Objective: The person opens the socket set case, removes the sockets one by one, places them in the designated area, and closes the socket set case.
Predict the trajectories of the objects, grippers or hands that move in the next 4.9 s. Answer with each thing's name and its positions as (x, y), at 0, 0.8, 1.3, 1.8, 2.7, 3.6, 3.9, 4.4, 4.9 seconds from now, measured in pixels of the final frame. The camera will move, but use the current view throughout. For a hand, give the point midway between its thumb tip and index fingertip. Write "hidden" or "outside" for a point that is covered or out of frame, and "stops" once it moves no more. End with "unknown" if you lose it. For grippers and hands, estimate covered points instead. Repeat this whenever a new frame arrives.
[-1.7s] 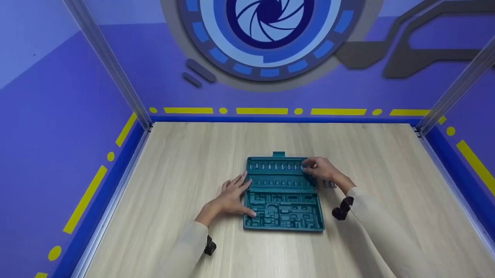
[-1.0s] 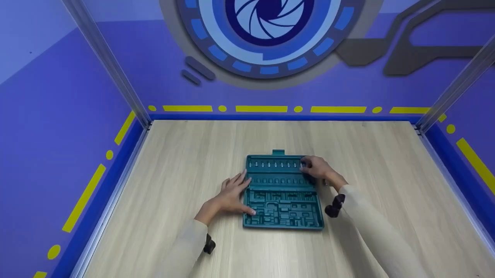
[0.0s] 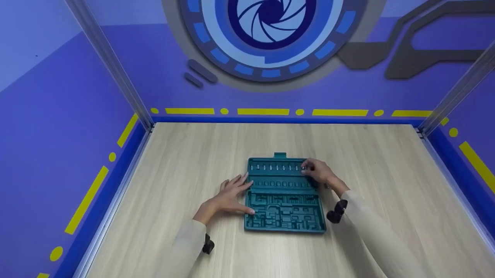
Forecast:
small silver bit socket: (304, 168) (305, 165) (319, 171) (327, 175) (342, 184) stops
right hand: (304, 172) (307, 167) (319, 170) (329, 176) (342, 186) (342, 188) (342, 187) (341, 187) (344, 183)

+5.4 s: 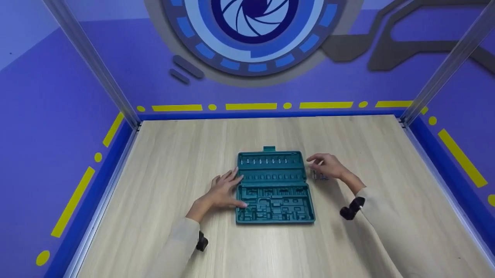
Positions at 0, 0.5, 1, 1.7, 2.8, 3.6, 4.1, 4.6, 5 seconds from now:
small silver bit socket: (285, 161) (285, 161) (287, 161) (286, 160) (292, 161) (312, 163) (330, 166) (331, 174) (331, 174)
right hand: (312, 166) (293, 163) (289, 161) (289, 161) (295, 163) (315, 163) (333, 166) (332, 174) (332, 175)

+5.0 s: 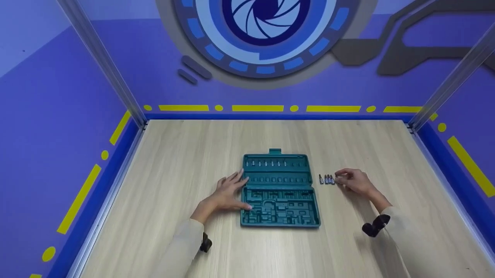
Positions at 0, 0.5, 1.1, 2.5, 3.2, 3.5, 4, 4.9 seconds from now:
small silver bit socket: (285, 163) (285, 163) (285, 163) (286, 164) (285, 163) (287, 162) (289, 166) (303, 172)
right hand: (338, 180) (339, 175) (319, 167) (288, 164) (288, 165) (289, 164) (291, 169) (303, 170)

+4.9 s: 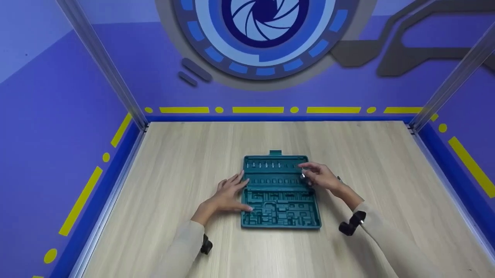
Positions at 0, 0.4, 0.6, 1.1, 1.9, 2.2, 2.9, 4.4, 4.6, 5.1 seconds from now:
small silver bit socket: (303, 174) (309, 173) (310, 173) (316, 173) (334, 173) (341, 174) (348, 181) hidden hidden (345, 182)
right hand: (303, 171) (310, 173) (311, 174) (317, 176) (335, 175) (341, 177) (347, 184) (325, 174) (310, 171) (286, 166)

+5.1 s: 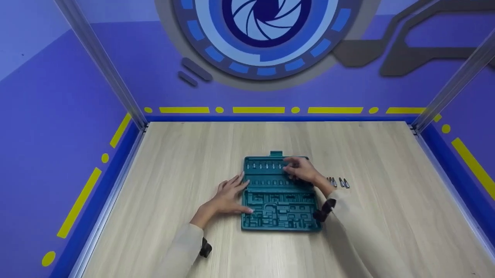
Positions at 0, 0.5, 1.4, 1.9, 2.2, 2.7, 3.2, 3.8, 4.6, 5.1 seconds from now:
small silver bit socket: (279, 166) (280, 166) (280, 165) (281, 164) (286, 170) (313, 173) (332, 176) (351, 178) (354, 185) (349, 184)
right hand: (287, 167) (283, 167) (282, 168) (283, 167) (287, 173) (312, 174) (330, 179) (352, 180) (354, 187) (349, 187)

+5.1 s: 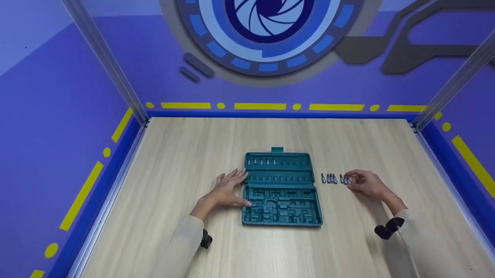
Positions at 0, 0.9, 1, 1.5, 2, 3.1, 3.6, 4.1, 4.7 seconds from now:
small silver bit socket: (275, 162) (275, 162) (275, 162) (275, 162) (275, 162) (275, 161) (274, 160) (280, 165) (299, 168)
right hand: (349, 183) (332, 170) (325, 169) (293, 165) (278, 162) (277, 163) (277, 163) (281, 169) (300, 168)

